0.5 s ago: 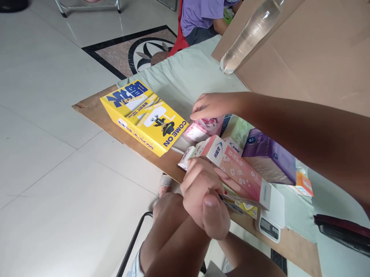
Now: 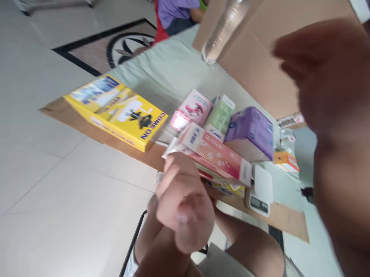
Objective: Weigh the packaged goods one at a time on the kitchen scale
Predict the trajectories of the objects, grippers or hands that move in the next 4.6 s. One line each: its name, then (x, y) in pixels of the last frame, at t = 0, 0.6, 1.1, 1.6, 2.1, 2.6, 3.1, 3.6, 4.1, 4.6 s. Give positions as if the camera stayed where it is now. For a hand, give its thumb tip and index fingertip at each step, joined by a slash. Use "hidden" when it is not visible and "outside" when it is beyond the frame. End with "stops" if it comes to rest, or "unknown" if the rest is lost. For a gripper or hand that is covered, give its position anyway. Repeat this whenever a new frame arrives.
orange box: (286, 161) (286, 161) (292, 159) (307, 164) (295, 187) (294, 186) (305, 186) (299, 185) (360, 207) (328, 75)
left hand: (183, 207)/(203, 200) (351, 213)/(345, 222) (282, 163)/(285, 150) (296, 166)/(296, 153) (281, 194)/(277, 172) (278, 194)/(270, 172) (286, 183)/(290, 179) (286, 203)/(276, 170) (329, 218)/(326, 182) unknown
right hand: (244, 57)/(229, 68) (310, 198)/(302, 193) (321, 207)/(308, 200) (322, 208)/(310, 201) (298, 197)/(286, 183) (292, 191)/(285, 181) (299, 196)/(298, 196) (295, 190)/(287, 183) (355, 209)/(334, 191) (319, 75)/(329, 51)

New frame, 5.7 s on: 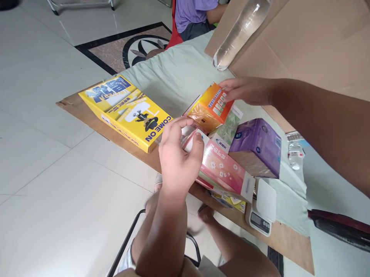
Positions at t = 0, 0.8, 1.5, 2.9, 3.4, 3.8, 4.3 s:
orange box: (210, 108) (203, 95) stops
purple soft pack: (256, 148) (265, 144) (337, 207) (296, 204) (333, 261) (325, 257) (319, 255)
left hand: (194, 135)/(195, 124) (316, 167)/(296, 150) outside/(347, 213) (311, 235)/(296, 205) (325, 254)/(317, 239) (327, 255)/(322, 248) (336, 259)/(323, 247)
right hand: (226, 96)/(216, 96) (286, 166)/(277, 141) (355, 216)/(350, 187) (323, 234)/(303, 205) outside/(341, 267) (347, 275)/(332, 262) unknown

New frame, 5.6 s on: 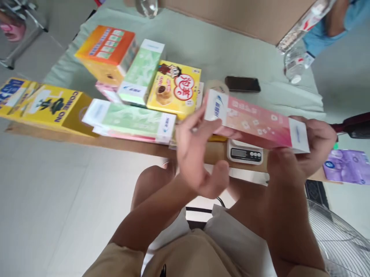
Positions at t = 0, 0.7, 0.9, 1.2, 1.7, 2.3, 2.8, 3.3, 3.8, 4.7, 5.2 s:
pink toothpaste box: (256, 122) (274, 122) (274, 123) (272, 125) (266, 128) (273, 119) (267, 127) (262, 126) (295, 135) (276, 138) (276, 138)
green toothpaste box: (130, 122) (130, 122) (130, 122) (130, 122) (130, 122) (130, 122) (130, 122) (130, 122) (130, 122) (130, 122) (137, 123)
left hand: (234, 171)/(230, 123) (248, 136)/(244, 119) (245, 134)/(243, 118) (243, 135)/(240, 121) (254, 135)/(249, 124) (253, 158)/(250, 151) (254, 145)/(251, 139) (256, 148)/(253, 145) (257, 148)/(253, 144) (125, 144)/(120, 132) (108, 146)/(102, 122)
right hand: (272, 149)/(304, 123) (279, 143)/(285, 125) (288, 143)/(292, 128) (276, 143)/(284, 127) (265, 151)/(274, 139) (269, 141)/(282, 129) (302, 156)/(288, 143) (249, 151)/(263, 136) (284, 154)/(295, 144) (196, 150)/(194, 140) (176, 156)/(172, 133)

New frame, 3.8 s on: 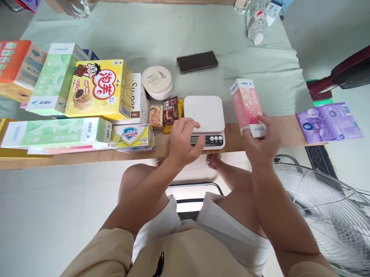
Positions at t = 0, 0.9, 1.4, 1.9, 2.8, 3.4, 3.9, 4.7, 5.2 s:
pink toothpaste box: (248, 108) (231, 117) stops
green toothpaste box: (53, 132) (53, 132) (42, 142) (205, 98) (199, 113) (229, 97) (254, 115) (250, 117) (250, 117)
left hand: (201, 134)/(200, 130) (3, 172)/(9, 159) outside (211, 168)/(197, 137) (190, 154)/(190, 139) (220, 166)/(225, 137) (222, 143)/(226, 126) (188, 164)/(192, 146) (100, 167)/(106, 153)
right hand: (245, 131)/(255, 117) (130, 153)/(122, 143) (101, 165)/(79, 143) (241, 95)/(241, 77) unknown

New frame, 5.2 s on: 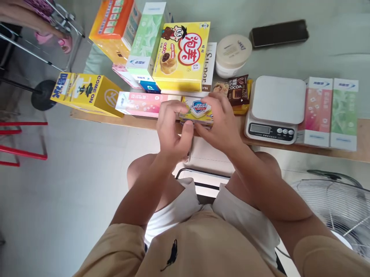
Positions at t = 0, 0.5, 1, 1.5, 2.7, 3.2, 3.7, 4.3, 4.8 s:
yellow soap box: (198, 109) (264, 93) (285, 97) (295, 93) (359, 101) (342, 114) (337, 119) stops
white and blue soap box: hidden (195, 112) (195, 112) (195, 112) (195, 112) (195, 112) (195, 112) (227, 108) (266, 103)
left hand: (192, 123)/(191, 113) (241, 120)/(233, 109) (292, 111)/(283, 107) (285, 108)/(283, 99) (327, 123)/(323, 117) (330, 147)/(342, 138) (341, 166)/(344, 139) (204, 120)/(205, 124) (258, 112)/(258, 88)
right hand: (195, 123)/(199, 100) (257, 115)/(274, 96) (292, 107)/(299, 97) (307, 111)/(317, 95) (343, 119)/(369, 104) (320, 121)/(345, 109) outside (201, 127)/(201, 115) (254, 114)/(265, 105)

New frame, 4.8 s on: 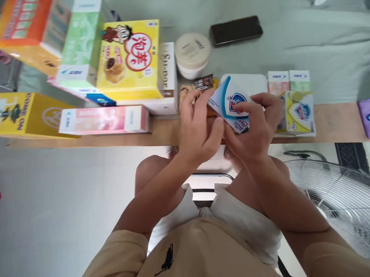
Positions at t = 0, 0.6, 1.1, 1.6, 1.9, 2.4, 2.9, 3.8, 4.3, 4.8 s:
white and blue soap box: (232, 103) (254, 89) (254, 92) (255, 90) (253, 90) (253, 90) (254, 87) (320, 58) (283, 74) (290, 75)
left hand: (221, 118)/(218, 91) (270, 112)/(278, 77) (252, 112)/(255, 90) (243, 111)/(255, 92) (245, 109)/(259, 95) (253, 110)/(264, 92) (265, 103)/(272, 80) (339, 58)/(309, 73) (288, 71)/(284, 64) (319, 38)/(325, 36)
right hand: (222, 118)/(230, 107) (245, 110)/(248, 98) (257, 128)/(261, 114) (301, 111)/(311, 90) (283, 117)/(287, 101) (308, 115)/(320, 92) (322, 111)/(328, 94) (293, 112)/(287, 106) (292, 112)/(286, 106) (325, 110)/(338, 98)

